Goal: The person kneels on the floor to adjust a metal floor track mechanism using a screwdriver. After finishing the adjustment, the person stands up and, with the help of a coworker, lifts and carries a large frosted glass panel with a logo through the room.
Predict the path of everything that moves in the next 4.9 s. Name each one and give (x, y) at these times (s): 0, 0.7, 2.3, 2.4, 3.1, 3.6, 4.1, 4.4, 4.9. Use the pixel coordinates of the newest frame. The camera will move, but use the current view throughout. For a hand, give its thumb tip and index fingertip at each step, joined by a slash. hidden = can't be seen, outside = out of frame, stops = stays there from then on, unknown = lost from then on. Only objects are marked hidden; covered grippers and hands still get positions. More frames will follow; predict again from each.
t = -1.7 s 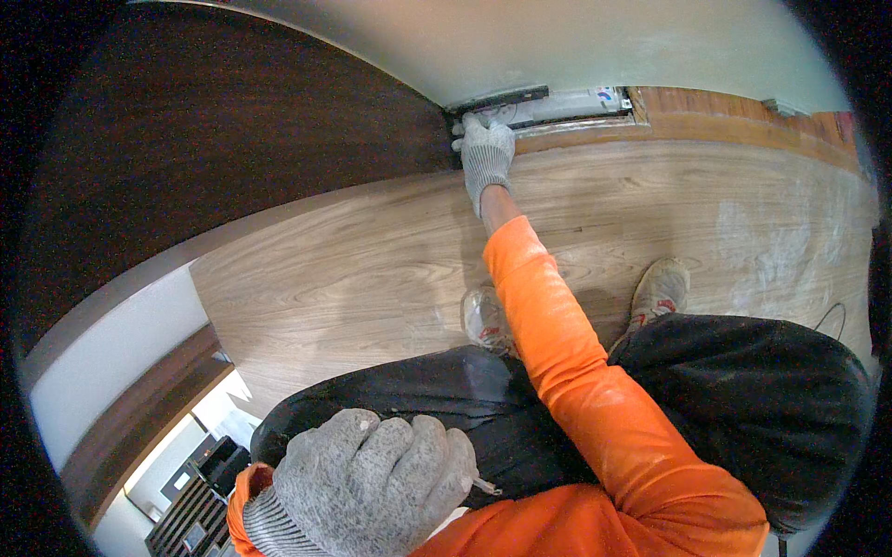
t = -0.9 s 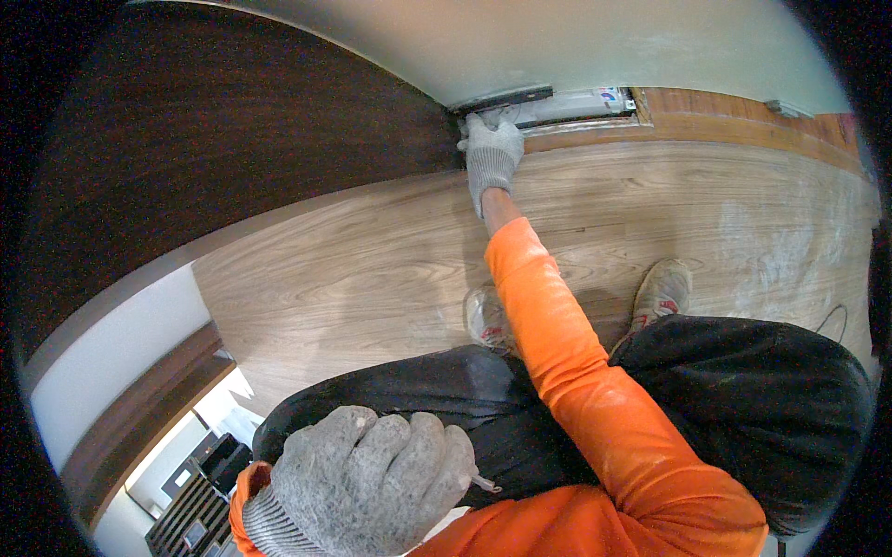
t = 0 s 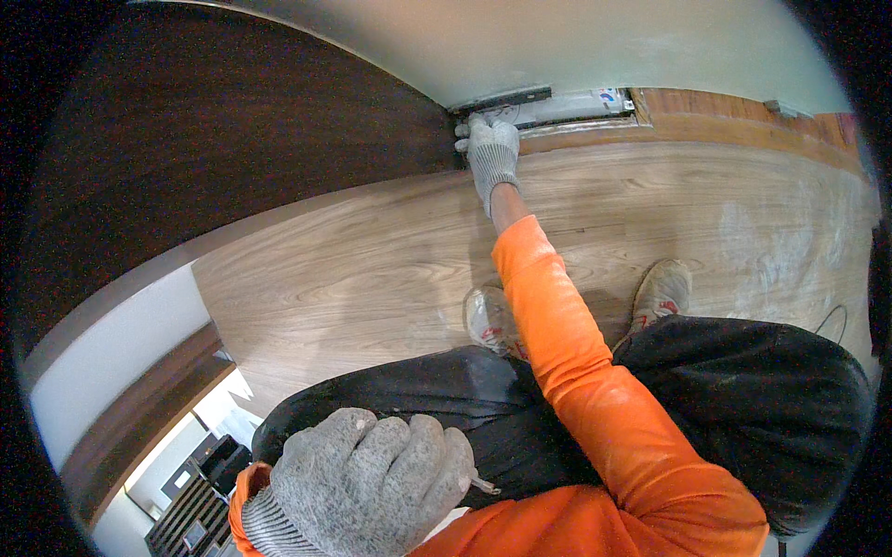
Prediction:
metal hex key: (485, 486) (488, 483) (491, 489) (491, 487) (489, 484) (491, 482) (472, 479) (436, 244) (453, 212)
small metal screw: hidden hidden hidden hidden hidden hidden (516, 181) (505, 224) (489, 228)
left hand: (447, 478)/(459, 445) (451, 476)/(463, 447) (463, 483)/(467, 460) (462, 480)/(467, 458) (458, 479)/(460, 455) (459, 479)/(462, 452) (429, 476)/(441, 448) (429, 273)/(418, 257) (453, 230)/(447, 216)
right hand: (473, 113)/(463, 122) (471, 115)/(468, 126) (466, 124)/(478, 131) (467, 123)/(478, 131) (467, 119)/(484, 127) (466, 122)/(476, 131) (520, 190)/(523, 180) (515, 227)/(511, 213) (545, 191)/(546, 176)

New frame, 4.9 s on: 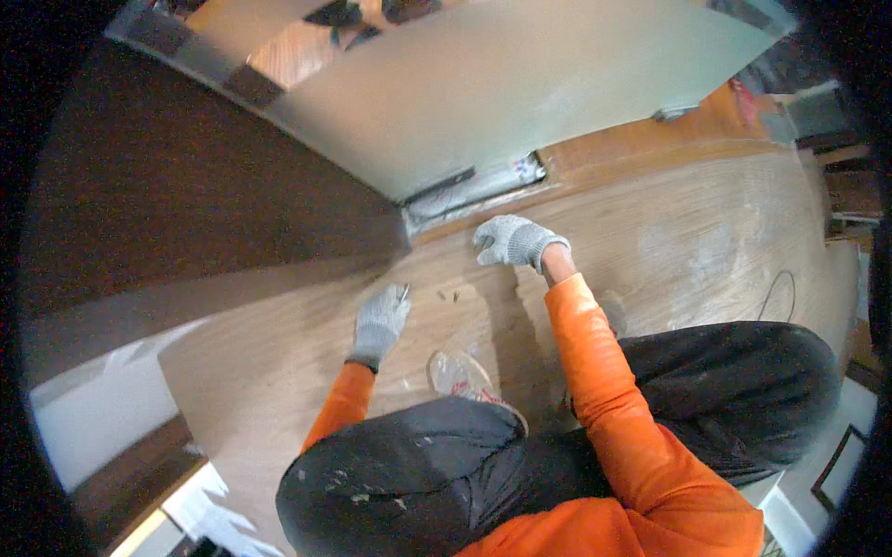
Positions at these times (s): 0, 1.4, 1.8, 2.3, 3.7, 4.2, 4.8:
frosted glass door panel with logo: (502, 77) hidden hidden (543, 40) (539, 70) stops
left hand: (408, 307)/(400, 295) (425, 266)/(417, 247) (436, 247)/(421, 221) (440, 277)/(431, 249) (406, 304)/(389, 283) (406, 304)/(389, 283) (410, 309)/(397, 289)

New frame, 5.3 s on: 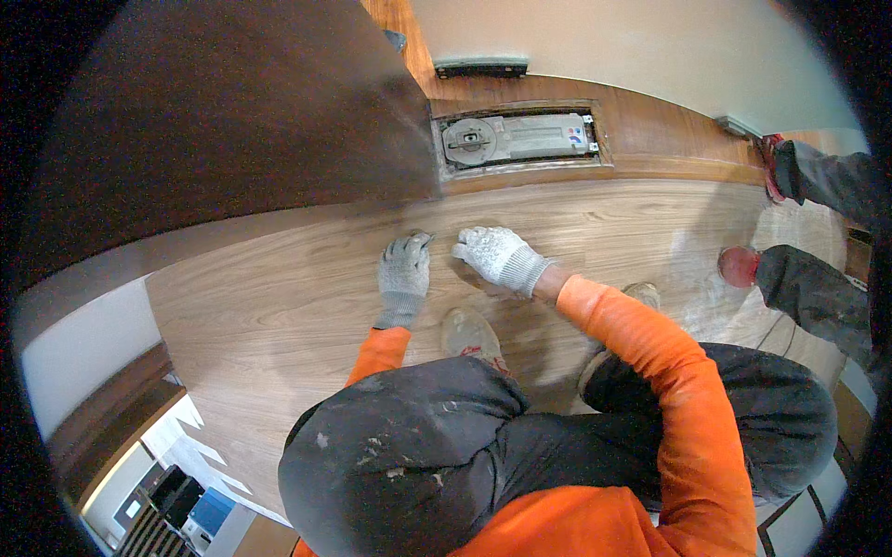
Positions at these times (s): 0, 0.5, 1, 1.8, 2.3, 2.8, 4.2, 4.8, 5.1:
left hand: (425, 251)/(423, 237) (460, 271)/(456, 251) (456, 274)/(463, 262) (463, 246)/(466, 240) (462, 247)/(465, 241) (460, 248)/(464, 240) (462, 243)/(465, 237) (458, 238)/(460, 230) (450, 231)/(452, 225)
right hand: (473, 266)/(459, 253) (485, 241)/(476, 233) (490, 191)/(493, 176) (483, 149)/(497, 135) (486, 146)/(496, 132) (479, 137)/(486, 135) (484, 149)/(490, 133) (491, 150)/(497, 135) (497, 169)/(495, 155)

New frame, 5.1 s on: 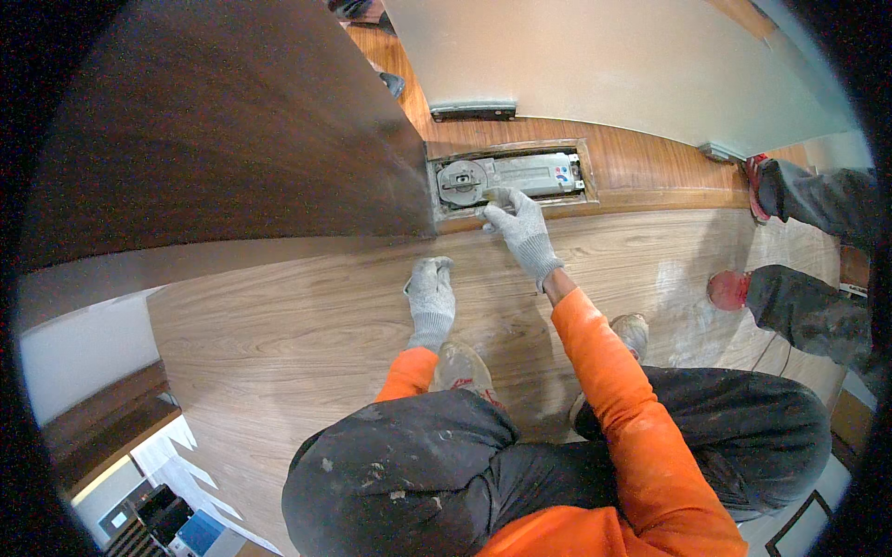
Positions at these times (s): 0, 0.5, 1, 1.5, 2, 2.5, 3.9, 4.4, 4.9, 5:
left hand: (444, 268)/(446, 263) (455, 249)/(458, 241) (450, 250)/(454, 242) (450, 267)/(454, 261) (395, 304)/(401, 295) (373, 405)/(373, 399) (415, 480)/(418, 470) (479, 556)/(484, 552) stops
right hand: (488, 208)/(486, 195) (467, 248)/(468, 233) (463, 257)/(459, 244) (460, 272)/(457, 262) (409, 302)/(406, 294) (369, 394)/(368, 390) (407, 424)/(410, 416) (394, 339)/(399, 338) (397, 319)/(401, 319) (397, 318)/(401, 318)

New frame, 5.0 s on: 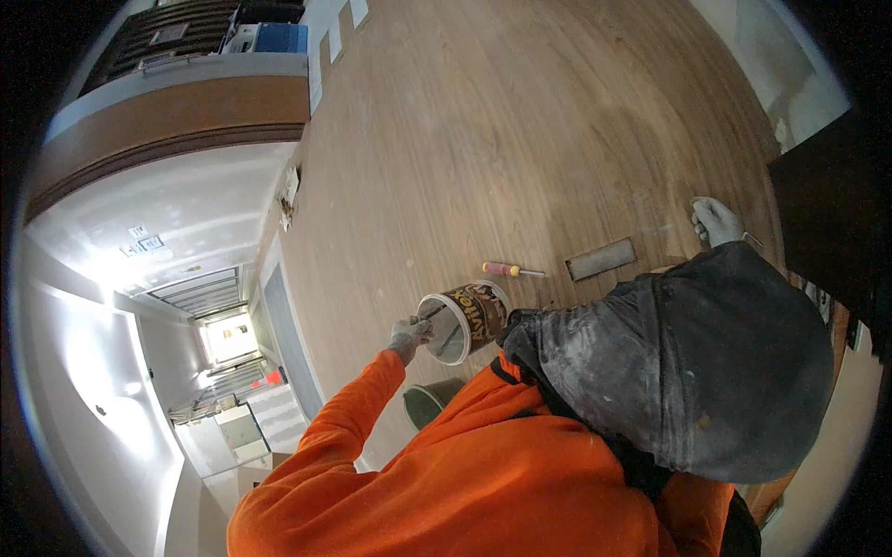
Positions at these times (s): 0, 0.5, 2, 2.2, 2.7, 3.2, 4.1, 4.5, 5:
left hand: (427, 320)/(428, 323) (426, 314)/(427, 315) (548, 240)/(546, 236) (531, 252)/(530, 249) (441, 345)/(444, 348) (268, 462)/(282, 470) (125, 454)/(140, 457) (74, 280)/(85, 276) unknown
right hand: (696, 202)/(693, 204) (699, 203)/(694, 205) (696, 188)/(697, 188) (698, 191)/(698, 188) (707, 230)/(705, 233) (702, 315)/(695, 309) (93, 450)/(112, 406) unknown

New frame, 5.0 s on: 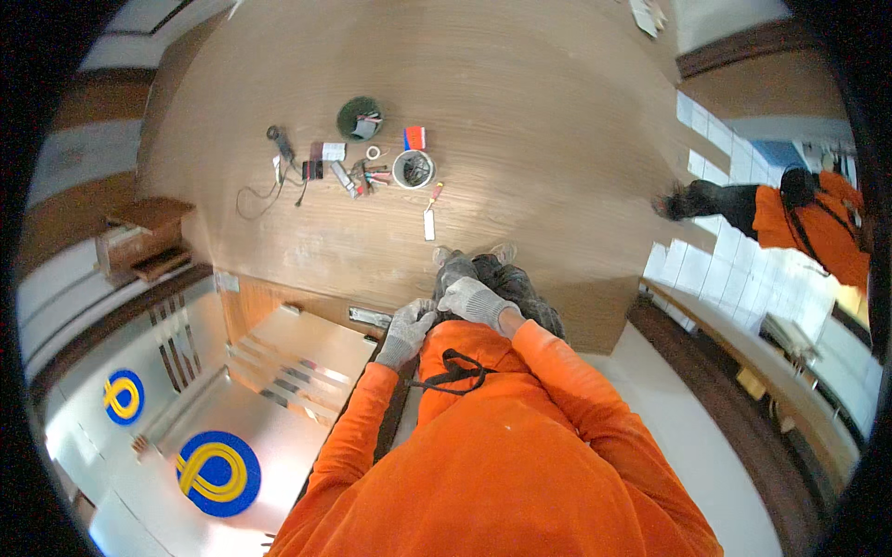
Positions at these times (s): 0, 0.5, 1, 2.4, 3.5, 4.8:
left hand: (433, 314)/(434, 310) (403, 336)/(403, 330) (362, 361)/(365, 358) (422, 180)/(423, 180) (423, 168)/(427, 172) (460, 241)/(461, 238)
right hand: (444, 310)/(444, 310) (412, 330)/(411, 330) (404, 326)/(417, 320) (487, 209)/(497, 213) (481, 209)/(490, 214) (319, 260)/(311, 263)

